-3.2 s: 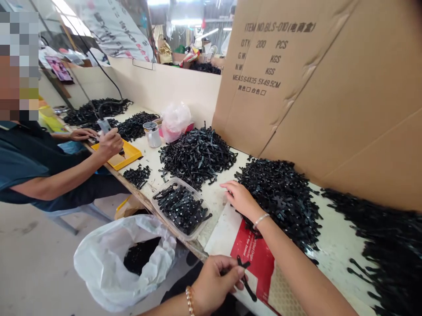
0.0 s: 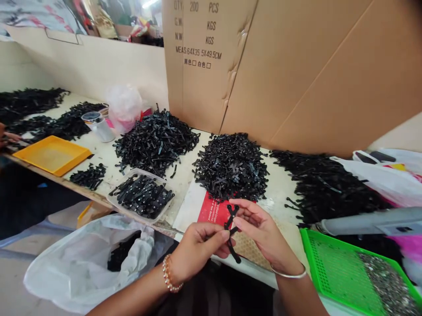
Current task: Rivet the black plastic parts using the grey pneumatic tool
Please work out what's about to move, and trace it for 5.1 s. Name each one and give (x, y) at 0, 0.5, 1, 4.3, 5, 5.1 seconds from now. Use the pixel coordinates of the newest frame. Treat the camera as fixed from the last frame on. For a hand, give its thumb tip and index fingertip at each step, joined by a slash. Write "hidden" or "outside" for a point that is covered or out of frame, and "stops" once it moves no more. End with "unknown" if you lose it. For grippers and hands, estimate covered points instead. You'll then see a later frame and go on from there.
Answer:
black plastic cross-and-strip assembly: (231, 232) (236, 237) (233, 234) (276, 240) (298, 251) (299, 252)
grey pneumatic tool: (371, 223) (371, 223) (371, 223) (371, 215) (412, 255) (417, 264)
left hand: (232, 233)/(234, 243) (240, 238)/(239, 248) (239, 237)/(236, 242) (289, 239)/(277, 235) (311, 254)/(298, 248) (311, 255)/(297, 248)
right hand: (234, 219)/(230, 204) (238, 222)/(232, 206) (237, 221)/(231, 209) (345, 224)/(385, 216) (359, 240)/(359, 228) (362, 243)/(358, 234)

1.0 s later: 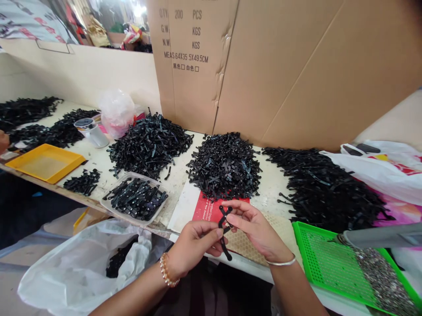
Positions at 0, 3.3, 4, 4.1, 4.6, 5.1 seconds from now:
black plastic cross-and-strip assembly: (224, 230) (268, 234) (291, 244) stops
grey pneumatic tool: (384, 237) (411, 214) outside outside outside outside
left hand: (228, 232)/(227, 238) (280, 232)/(269, 229) (303, 246)/(291, 241) stops
right hand: (227, 217)/(222, 206) (331, 214)/(368, 204) (345, 228)/(345, 217) (349, 232)/(345, 223) (345, 229)/(341, 224) (341, 228)/(336, 226)

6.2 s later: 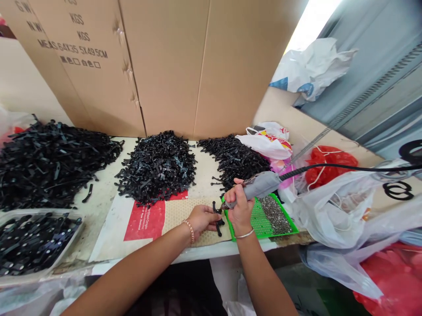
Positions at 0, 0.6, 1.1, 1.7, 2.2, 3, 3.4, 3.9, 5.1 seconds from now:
grey pneumatic tool: (255, 188) (255, 189) (256, 189) (256, 189) (253, 190) (281, 191) (280, 204) (262, 188) (278, 191)
right hand: (238, 185)/(236, 182) (238, 185)/(236, 183) (238, 186)/(237, 184) (238, 187)/(236, 184) (235, 187)/(233, 185) (253, 189)/(251, 183) (259, 199)/(258, 195) (246, 187)/(245, 184) (259, 186)/(257, 183)

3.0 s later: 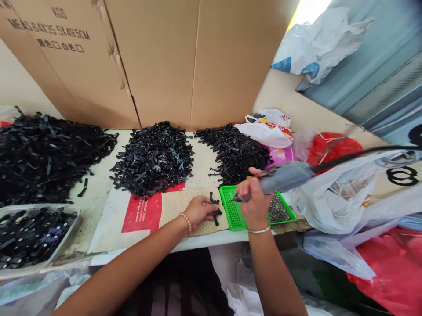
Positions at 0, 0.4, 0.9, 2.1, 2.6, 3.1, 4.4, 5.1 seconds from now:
grey pneumatic tool: (278, 180) (277, 193) (260, 177) (275, 180) (264, 185) (260, 185) (255, 186) (278, 176)
right hand: (249, 179)/(247, 173) (256, 188)/(255, 184) (243, 177)/(242, 174) (256, 176)/(254, 172) (244, 181)/(242, 179) (241, 183)/(239, 180) (234, 186)/(234, 184) (251, 176)/(249, 172)

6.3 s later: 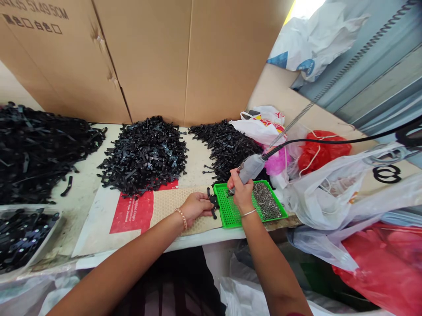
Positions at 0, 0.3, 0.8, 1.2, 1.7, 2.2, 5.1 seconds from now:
black plastic cross-and-strip assembly: (212, 203) (213, 203) (212, 203) (212, 202) (212, 202) (212, 203) (52, 228)
grey pneumatic tool: (249, 170) (269, 171) (249, 176) (249, 175) (246, 175) (243, 176) hidden
left hand: (217, 207)/(216, 201) (217, 207)/(216, 201) (218, 206)/(215, 201) (217, 207)/(215, 202) (217, 207)/(215, 202) (217, 207)/(215, 201) (48, 231)/(53, 216)
right hand: (232, 171)/(231, 174) (246, 168)/(243, 166) (232, 173)/(230, 172) (230, 174)/(229, 172) (229, 174)/(228, 173) (224, 176)/(223, 175) (106, 249)/(116, 215)

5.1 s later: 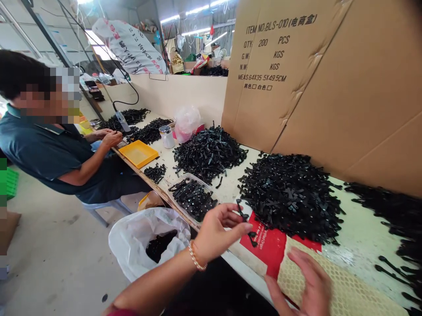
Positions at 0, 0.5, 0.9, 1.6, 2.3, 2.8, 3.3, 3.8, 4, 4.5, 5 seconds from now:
black plastic cross-and-strip assembly: (246, 223) (240, 210) (223, 193) (217, 192) (210, 190) hidden hidden hidden hidden hidden hidden
left hand: (253, 228)/(240, 212) (222, 205)/(218, 191) (211, 196)/(207, 186) (210, 195)/(209, 183) (207, 192)/(206, 181) (211, 191)/(208, 184) (207, 190)/(206, 185) (206, 190)/(206, 185) (206, 189)/(206, 185) (207, 189)/(206, 191) (207, 189)/(207, 190)
right hand: (273, 275)/(289, 251) (241, 220)/(243, 207) (224, 198)/(224, 192) (219, 196)/(217, 189) (210, 193)/(206, 184) (215, 193)/(206, 185) (211, 194)/(207, 191) (209, 192)/(208, 193) (214, 185)/(215, 188) (208, 185)/(209, 185) (212, 180)/(199, 178)

